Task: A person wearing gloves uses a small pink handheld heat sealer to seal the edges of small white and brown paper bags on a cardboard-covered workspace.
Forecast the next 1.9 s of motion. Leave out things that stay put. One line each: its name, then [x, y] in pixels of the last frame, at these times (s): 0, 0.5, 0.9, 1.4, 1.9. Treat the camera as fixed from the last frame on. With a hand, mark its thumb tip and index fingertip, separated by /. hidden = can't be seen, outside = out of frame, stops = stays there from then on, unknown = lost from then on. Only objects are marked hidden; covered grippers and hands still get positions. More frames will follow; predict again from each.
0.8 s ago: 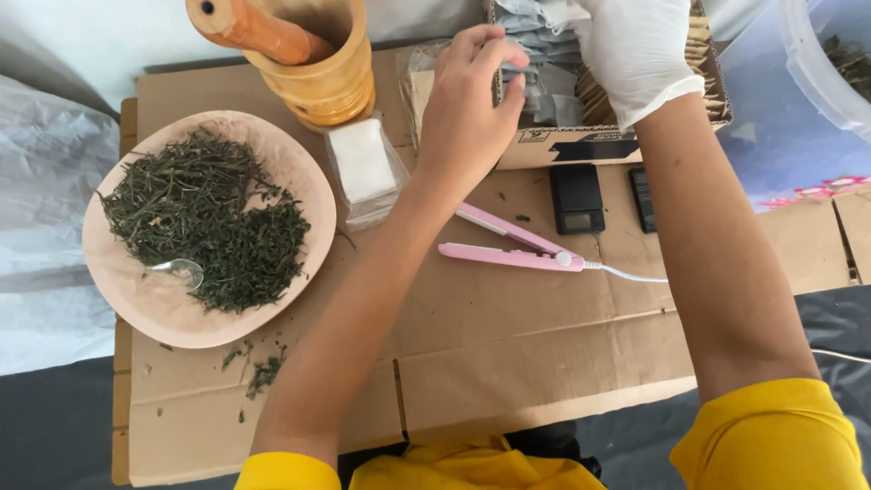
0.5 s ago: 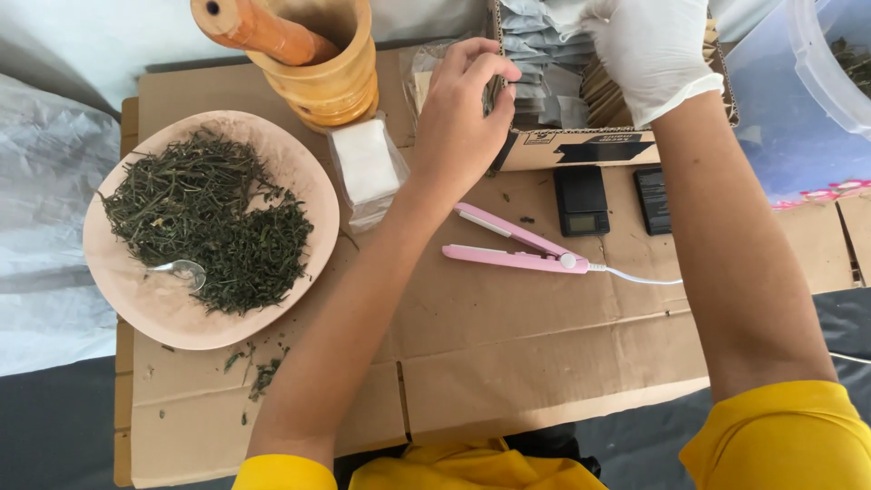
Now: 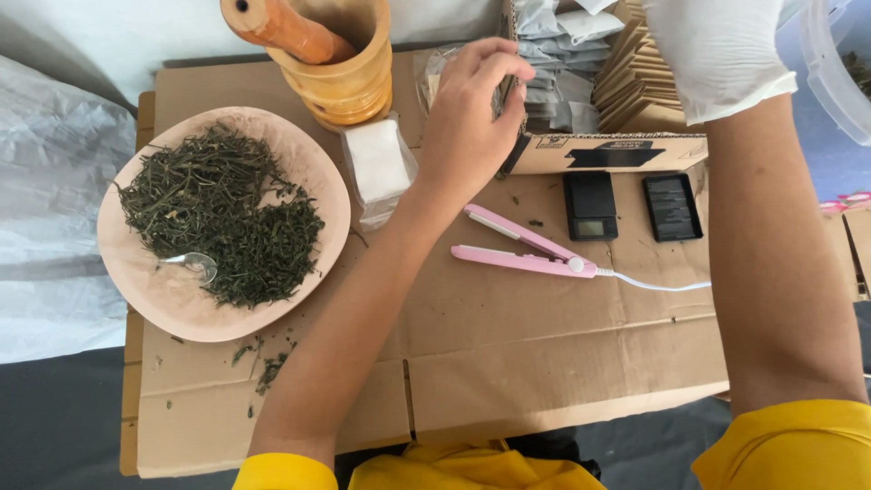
small white tea bag: hidden [512, 159] [428, 236] [437, 240] [455, 261]
pink handheld heat sealer: [528, 250] [528, 250] [506, 249] [508, 184] [483, 236]
left hand: [515, 88]/[527, 81] [521, 138]/[500, 135] [426, 219]/[432, 211] [423, 223]/[422, 210] [443, 239]/[441, 227]
right hand: [612, 11]/[629, 35] [530, 106]/[539, 113] [490, 278]/[503, 210] [486, 212]/[493, 177] [455, 252]/[471, 215]

